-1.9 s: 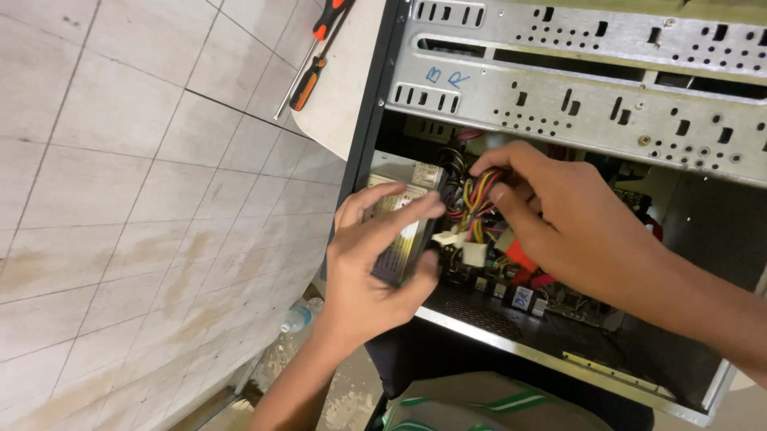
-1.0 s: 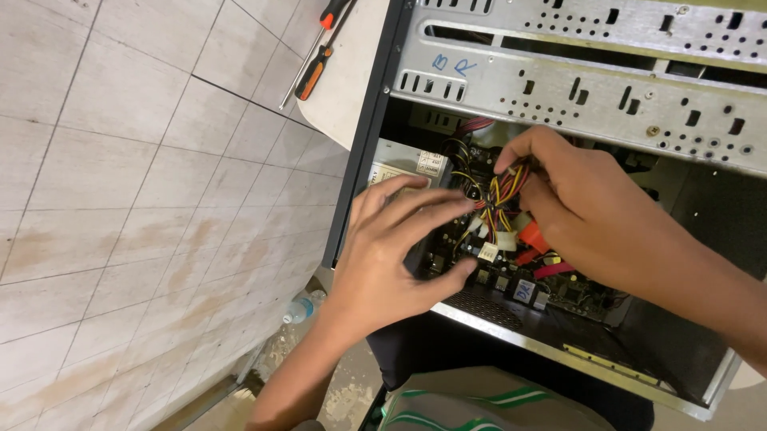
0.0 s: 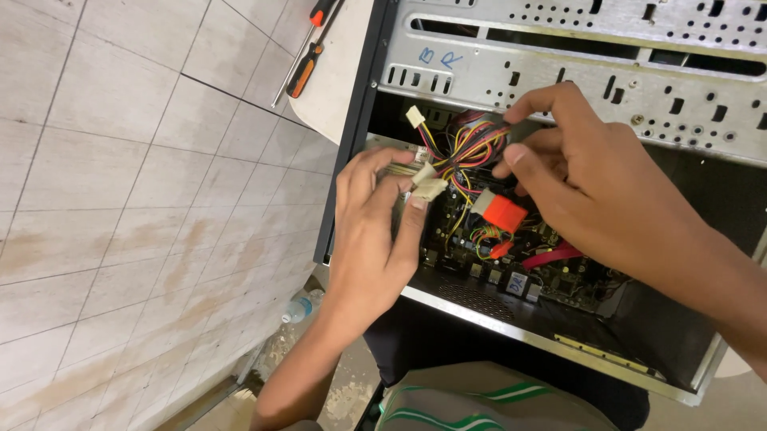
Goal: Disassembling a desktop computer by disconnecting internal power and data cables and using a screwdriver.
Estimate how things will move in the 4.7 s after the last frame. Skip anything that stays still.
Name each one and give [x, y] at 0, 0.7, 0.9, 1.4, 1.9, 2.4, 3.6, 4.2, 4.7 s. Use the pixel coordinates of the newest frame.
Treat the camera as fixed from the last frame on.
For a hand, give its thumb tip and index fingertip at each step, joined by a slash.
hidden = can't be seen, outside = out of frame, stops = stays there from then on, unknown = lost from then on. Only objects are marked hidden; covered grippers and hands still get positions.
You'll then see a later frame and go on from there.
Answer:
multicolored power cable bundle with white connectors: [455, 159] [441, 147] [441, 146] [447, 149] [447, 154] [444, 182] [543, 218] [532, 210] [562, 208]
pink-red SATA data cable: [551, 256] [551, 256] [551, 256] [551, 256] [551, 256] [551, 256] [551, 256] [551, 256] [496, 240]
left hand: [417, 197]/[421, 188] [420, 193]/[422, 191] [424, 198]/[420, 195] [433, 200]/[422, 195] [430, 205]/[428, 186] [417, 196]/[419, 185] [551, 178]/[518, 197] [533, 179]/[535, 171] [558, 175]/[570, 184]
right hand: [509, 158]/[508, 124] [515, 176]/[479, 110] [529, 171]/[484, 102] [527, 178]/[486, 106] [524, 183]/[483, 109] [502, 216]/[477, 163] [690, 159]/[697, 158] [615, 202]/[615, 184] [579, 180]/[582, 181]

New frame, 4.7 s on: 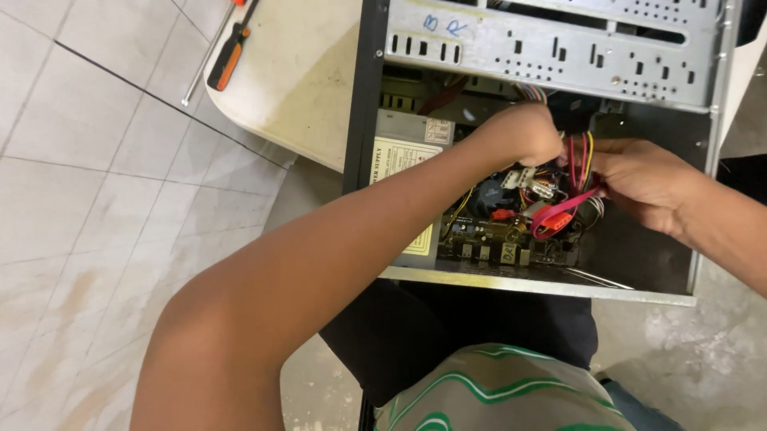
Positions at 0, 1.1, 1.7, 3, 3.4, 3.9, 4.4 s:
multicolored power cable bundle with white connectors: [535, 180] [542, 192] stops
pink-red SATA data cable: [573, 201] [560, 218] [560, 218] [559, 216] [555, 216] [553, 216] [548, 207]
left hand: [531, 150]/[534, 158] [566, 163]/[560, 176] [570, 181]/[560, 166] [562, 163]/[561, 158] [562, 157]/[562, 160] [558, 152]/[563, 147] [558, 154]/[552, 154]
right hand: [562, 149]/[553, 151] [567, 153]/[562, 159] [569, 159]/[561, 158] [574, 154]/[569, 156] [574, 154]/[567, 154] [572, 154]/[564, 154] [597, 141]/[565, 156]

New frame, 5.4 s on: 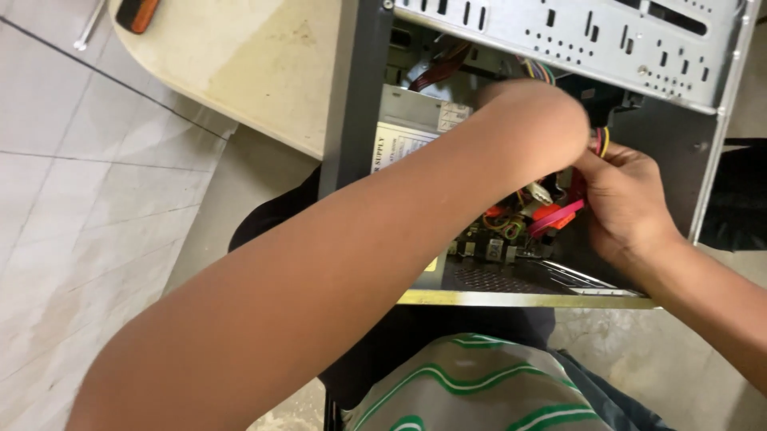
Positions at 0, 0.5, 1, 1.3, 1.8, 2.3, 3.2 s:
left hand: [542, 160]/[544, 145] [542, 172]/[542, 174] [504, 200]/[507, 192] [497, 223]/[499, 192] [501, 235]/[496, 195] [497, 239]/[486, 202] [510, 242]/[498, 196]
right hand: [555, 147]/[563, 156] [558, 161]/[559, 164] [557, 157]/[563, 164] [564, 156]/[575, 175] [560, 161]/[568, 151] [565, 163]/[574, 151] [577, 164]/[576, 144]

